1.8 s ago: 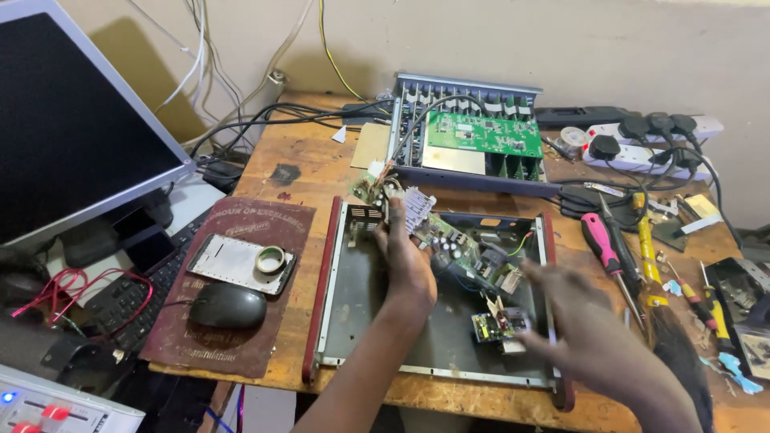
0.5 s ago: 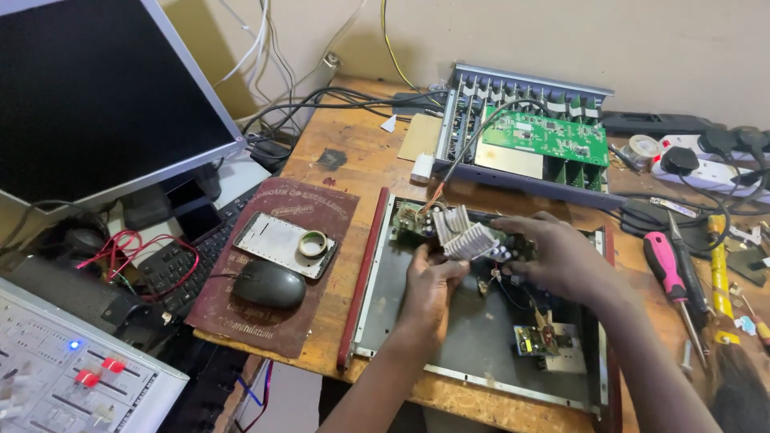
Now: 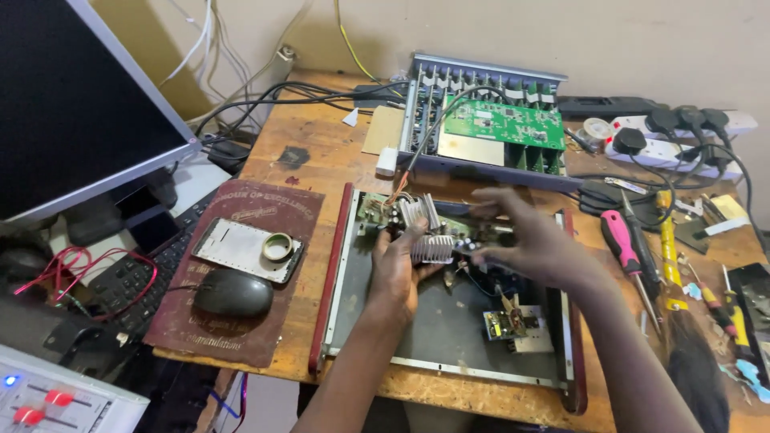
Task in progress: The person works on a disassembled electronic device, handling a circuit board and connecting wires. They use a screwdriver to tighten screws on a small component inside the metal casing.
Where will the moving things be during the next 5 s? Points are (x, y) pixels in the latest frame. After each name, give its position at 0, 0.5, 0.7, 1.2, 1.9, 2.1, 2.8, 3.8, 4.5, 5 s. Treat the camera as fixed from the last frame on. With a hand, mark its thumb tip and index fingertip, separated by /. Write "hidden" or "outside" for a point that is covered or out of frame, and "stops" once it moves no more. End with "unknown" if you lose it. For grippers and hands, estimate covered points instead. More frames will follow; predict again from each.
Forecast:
long green power supply circuit board: (455, 236) (458, 238) (459, 230) (460, 218) (460, 212) (456, 208) (459, 222) (459, 229) (454, 232) (449, 230)
wide finned aluminium heatsink: (432, 249) (428, 243) (429, 234) (428, 224) (431, 218) (429, 217) (435, 237) (438, 237) (429, 263) (427, 255)
small finned aluminium heatsink: (417, 213) (412, 207) (412, 198) (409, 190) (408, 188) (406, 187) (413, 205) (417, 207) (409, 215) (409, 215)
left hand: (420, 227)/(405, 229) (419, 218)/(374, 227) (413, 209)/(397, 219) (408, 192)/(408, 201) (410, 193)/(402, 211) (408, 197)/(393, 213) (418, 215)/(388, 227) (419, 214)/(391, 238) (448, 257)/(423, 263) (434, 246)/(370, 208)
right hand: (473, 262)/(471, 199) (558, 228)/(553, 203) (560, 239)/(542, 209) (570, 246)/(565, 193) (520, 268)/(521, 259) (497, 257)/(504, 251) (558, 245)/(563, 244) (540, 258)/(544, 248) (515, 259)/(514, 236) (512, 255)/(512, 219)

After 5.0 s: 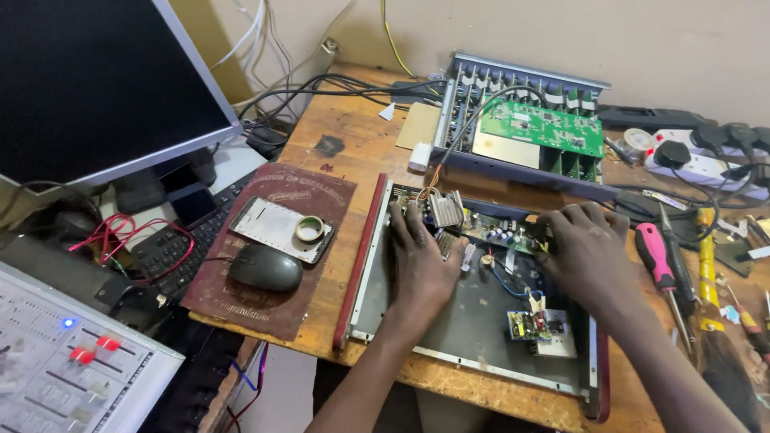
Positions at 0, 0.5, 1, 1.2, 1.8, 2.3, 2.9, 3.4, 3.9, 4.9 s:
left hand: (464, 241)/(403, 198) (461, 236)/(400, 205) (459, 252)/(404, 211) (459, 251)/(406, 218) (459, 256)/(419, 221) (459, 241)/(409, 205) (464, 236)/(414, 212) (472, 238)/(421, 205) (470, 240)/(422, 200) (466, 232)/(417, 193)
right hand: (541, 259)/(544, 222) (536, 253)/(537, 225) (537, 249)/(535, 230) (538, 257)/(541, 228) (538, 252)/(547, 218) (541, 249)/(542, 221) (540, 253)/(543, 231) (540, 250)/(555, 224) (541, 249)/(566, 200) (544, 216)/(543, 205)

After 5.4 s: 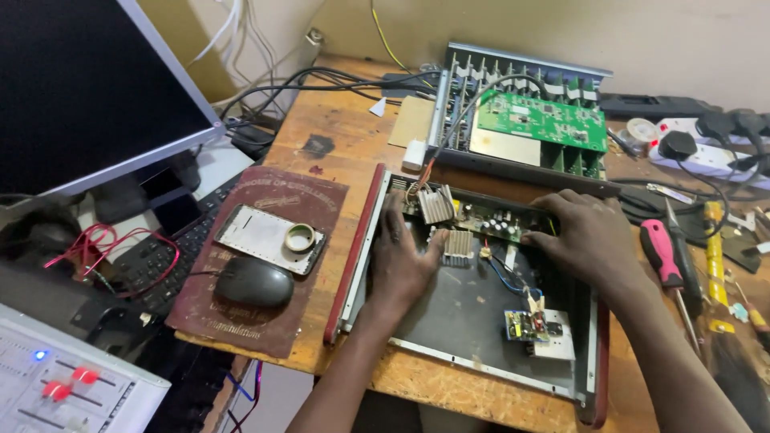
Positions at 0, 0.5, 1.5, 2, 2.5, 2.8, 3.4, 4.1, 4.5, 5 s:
long green power supply circuit board: (479, 220) (474, 219) (489, 203) (484, 223) (480, 222) (479, 218) (480, 226) (480, 232) (482, 237) (483, 244)
metal casing with red sides: (470, 285) (472, 282) (484, 262) (478, 286) (473, 287) (470, 282) (470, 291) (471, 301) (476, 305) (472, 311)
small finned aluminium heatsink: (437, 204) (437, 204) (437, 204) (437, 204) (437, 204) (437, 204) (437, 204) (437, 204) (437, 204) (435, 222)
left hand: (448, 233)/(396, 187) (434, 144)/(413, 156) (452, 147)/(442, 144) (442, 169)/(435, 161) (430, 130)/(419, 137) (438, 137)/(425, 138) (432, 148)/(421, 147) (439, 143)/(425, 146) (409, 203)/(420, 191) (406, 219)/(407, 208)
right hand: (524, 236)/(534, 207) (518, 239)/(533, 206) (533, 217)/(549, 184) (529, 238)/(544, 204) (530, 242)/(543, 205) (530, 238)/(542, 203) (526, 243)/(544, 206) (525, 253)/(543, 218) (516, 255)/(536, 210) (443, 244)/(456, 210)

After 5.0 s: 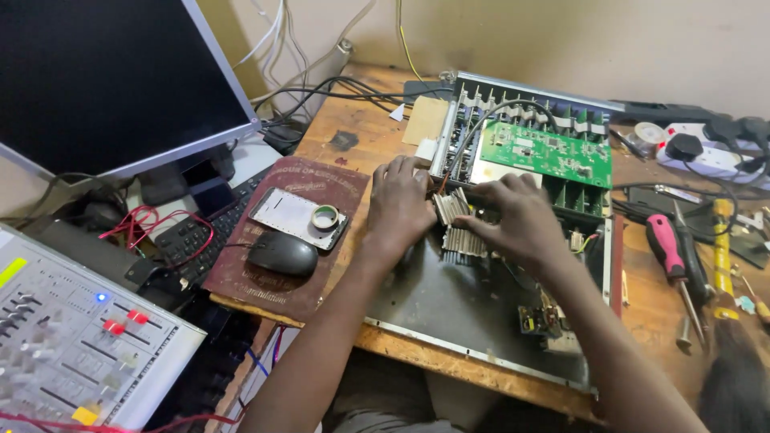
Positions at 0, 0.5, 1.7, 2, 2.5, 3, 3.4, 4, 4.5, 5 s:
small finned aluminium heatsink: (451, 207) (460, 201) (465, 192) (466, 191) (459, 190) (454, 181) (449, 174) (450, 174) (435, 172) (426, 260)
grey cable with orange wire ends: (474, 127) (474, 127) (494, 125) (492, 121) (484, 124) (479, 120) (477, 119) (482, 115) (505, 114) (495, 117)
left hand: (423, 205)/(425, 194) (422, 200)/(422, 198) (428, 175)/(467, 170) (447, 185)/(469, 167) (441, 180)/(453, 171) (427, 181)/(457, 165) (426, 165)/(443, 152) (440, 170)/(442, 161) (420, 184)/(418, 176) (407, 275)/(418, 264)
right hand: (458, 223)/(471, 194) (458, 205)/(471, 190) (475, 191)/(475, 182) (475, 189)/(477, 182) (480, 203)/(474, 193) (468, 195)/(467, 179) (471, 191)/(465, 180) (461, 130)/(465, 141) (480, 132)/(483, 129) (471, 143)/(477, 134)

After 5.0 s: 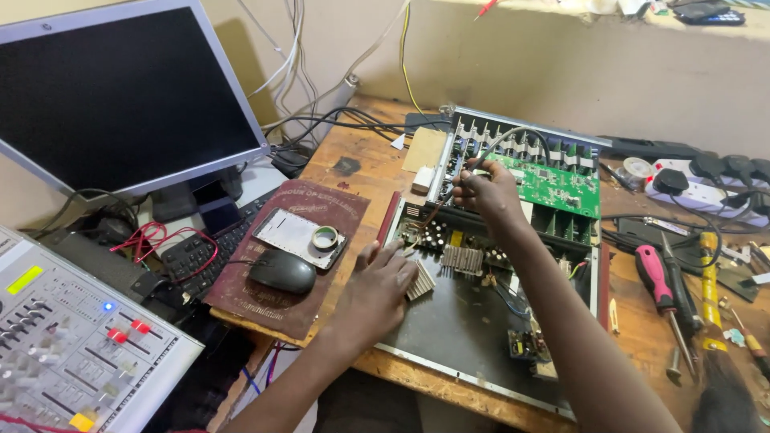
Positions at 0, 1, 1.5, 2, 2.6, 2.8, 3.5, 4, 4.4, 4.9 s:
wide finned aluminium heatsink: (462, 261) (444, 289) stops
small finned aluminium heatsink: (417, 280) (397, 263) stops
grey cable with orange wire ends: (487, 149) (470, 151) stops
left hand: (400, 295)/(410, 284) (416, 238)/(423, 217) (394, 233)/(399, 188) (397, 222)/(395, 192) (404, 231)/(415, 223) (404, 228)/(414, 227) (491, 263)/(509, 246) (502, 259)/(514, 245) (500, 258)/(507, 248) (497, 256)/(520, 228)
right hand: (463, 172)/(469, 163) (450, 305)/(458, 282) (485, 258)/(479, 243) (499, 260)/(495, 245) (500, 259)/(493, 244) (524, 266)/(516, 243) (578, 268)/(594, 240) (595, 265)/(608, 246) (596, 264)/(610, 246) (577, 264)/(585, 234)

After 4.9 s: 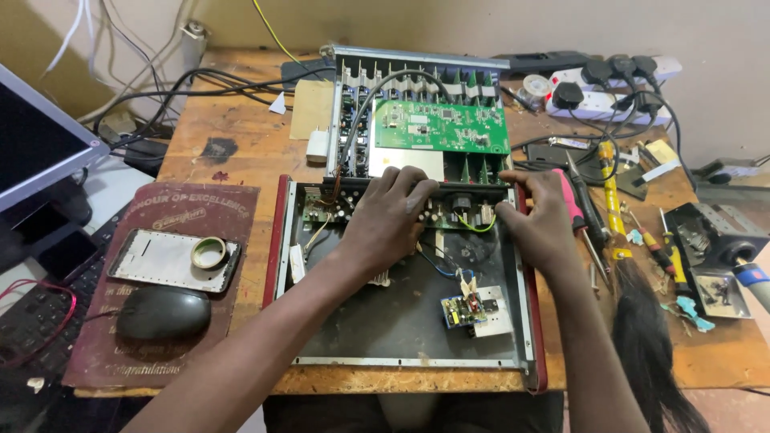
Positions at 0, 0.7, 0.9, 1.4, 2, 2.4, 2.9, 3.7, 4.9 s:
long green power supply circuit board: (403, 212) (418, 226) (416, 224) (422, 226) (419, 219) (430, 195) (446, 159) (457, 159) (449, 192)
metal casing with red sides: (404, 277) (408, 293) (408, 293) (411, 295) (411, 293) (418, 272) (437, 221) (457, 169) (456, 215)
left hand: (418, 224)/(435, 189) (431, 246)/(434, 200) (430, 242)/(433, 199) (411, 227)/(431, 195) (401, 223)/(426, 193) (406, 203)/(447, 162) (415, 163)/(460, 128) (460, 144)/(466, 127) (440, 144)/(468, 120)
right hand: (499, 214)/(501, 179) (514, 207)/(502, 217) (511, 206)/(499, 213) (492, 243)/(508, 206) (490, 251)/(506, 212) (512, 231)/(541, 181) (538, 181)/(588, 121) (563, 186)/(564, 155) (563, 218)/(561, 174)

